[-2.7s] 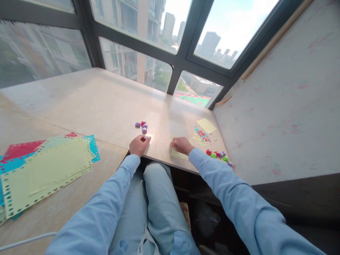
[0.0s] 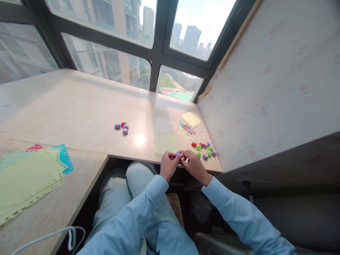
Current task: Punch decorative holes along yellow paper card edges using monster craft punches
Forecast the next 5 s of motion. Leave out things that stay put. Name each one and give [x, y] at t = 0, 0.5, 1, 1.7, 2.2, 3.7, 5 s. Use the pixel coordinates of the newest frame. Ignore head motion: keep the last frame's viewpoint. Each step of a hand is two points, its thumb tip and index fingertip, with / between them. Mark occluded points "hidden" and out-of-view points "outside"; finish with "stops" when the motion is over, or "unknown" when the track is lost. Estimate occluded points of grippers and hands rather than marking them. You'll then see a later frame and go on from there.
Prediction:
purple monster craft punch: [178, 154] [182, 154] [184, 149] [182, 147] [181, 147] stops
left hand: [182, 153]/[176, 157] [182, 159]/[181, 158] [173, 154]/[172, 148] [172, 154]/[171, 150] stops
right hand: [179, 158]/[177, 154] [180, 156]/[181, 155] [183, 152]/[182, 149] [183, 148]/[179, 146] [184, 149]/[179, 146] [182, 149]/[178, 145] [179, 150]/[180, 148]

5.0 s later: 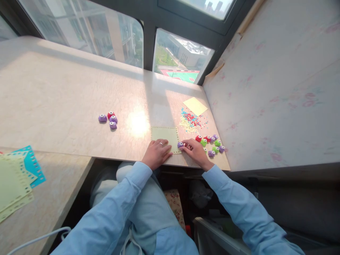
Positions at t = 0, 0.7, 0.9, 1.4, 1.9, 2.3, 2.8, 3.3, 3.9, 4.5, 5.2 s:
purple monster craft punch: [181, 145] [179, 146] [179, 147] [179, 147] [179, 145] [179, 146] [179, 146] [179, 146] [183, 144] [201, 140] [203, 143]
right hand: [181, 147]/[181, 144] [180, 148]/[179, 145] [180, 149]/[180, 145] [180, 149]/[180, 145] [182, 141]/[186, 145] [177, 146]/[185, 143] [177, 149]/[181, 143] [176, 148]/[182, 143] [183, 145]/[182, 142] [201, 141]/[199, 140] [202, 139]/[203, 142]

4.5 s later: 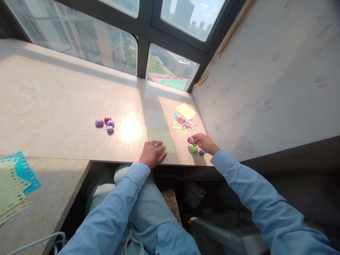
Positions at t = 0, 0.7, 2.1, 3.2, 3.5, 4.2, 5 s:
purple monster craft punch: [110, 129] [110, 129] [110, 129] [113, 133] [136, 144] [145, 148] [144, 148]
left hand: [166, 152]/[165, 149] [166, 152]/[165, 149] [160, 149]/[161, 144] [117, 134]/[113, 133] [139, 146]/[136, 144] [147, 152]/[145, 147] [144, 150]/[145, 144]
right hand: [193, 142]/[191, 141] [193, 140]/[194, 143] [176, 153]/[177, 144] [178, 153]/[178, 147] [178, 153]/[179, 146] [177, 146]/[177, 144] [172, 146]/[175, 148]

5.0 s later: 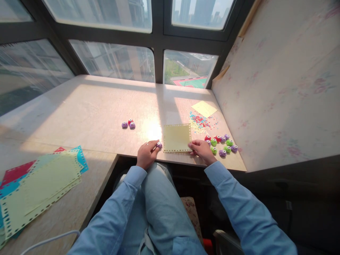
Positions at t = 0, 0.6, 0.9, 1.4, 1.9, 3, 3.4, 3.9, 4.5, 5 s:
right hand: [186, 145]/[190, 146] [186, 145]/[189, 146] [185, 145]/[189, 146] [185, 145]/[188, 146] [185, 145]/[189, 146] [186, 141]/[188, 146] [179, 149]/[177, 144] stops

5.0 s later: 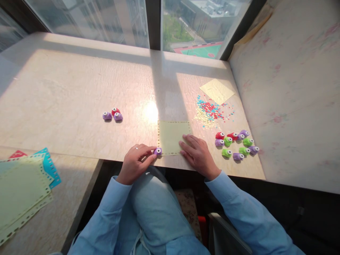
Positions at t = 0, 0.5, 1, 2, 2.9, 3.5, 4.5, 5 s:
purple monster craft punch: [158, 152] [158, 152] [157, 152] [158, 151] [155, 151] [148, 149] [198, 159] [203, 148]
left hand: [155, 155]/[157, 149] [156, 155]/[158, 148] [154, 152]/[152, 144] [163, 146]/[151, 148] [166, 148]/[157, 147] [154, 153]/[152, 144] [194, 160]/[196, 157] [188, 157]/[188, 151]
right hand: [182, 152]/[179, 144] [182, 151]/[179, 143] [192, 145]/[189, 136] [192, 144]/[190, 138] [185, 148]/[183, 141] [189, 146]/[186, 139] [195, 165]/[196, 153] [205, 152]/[201, 144]

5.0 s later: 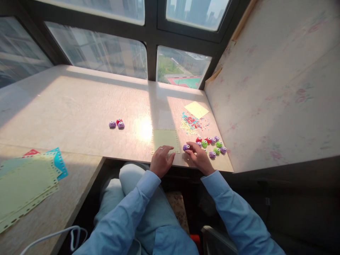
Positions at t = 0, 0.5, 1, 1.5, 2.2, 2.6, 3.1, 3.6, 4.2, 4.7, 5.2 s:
purple monster craft punch: [186, 147] [183, 148] [182, 147] [183, 148] [182, 146] [181, 146] stops
right hand: [187, 150]/[185, 145] [185, 149]/[181, 145] [184, 148]/[180, 144] [184, 149]/[180, 145] [183, 148]/[179, 143] stops

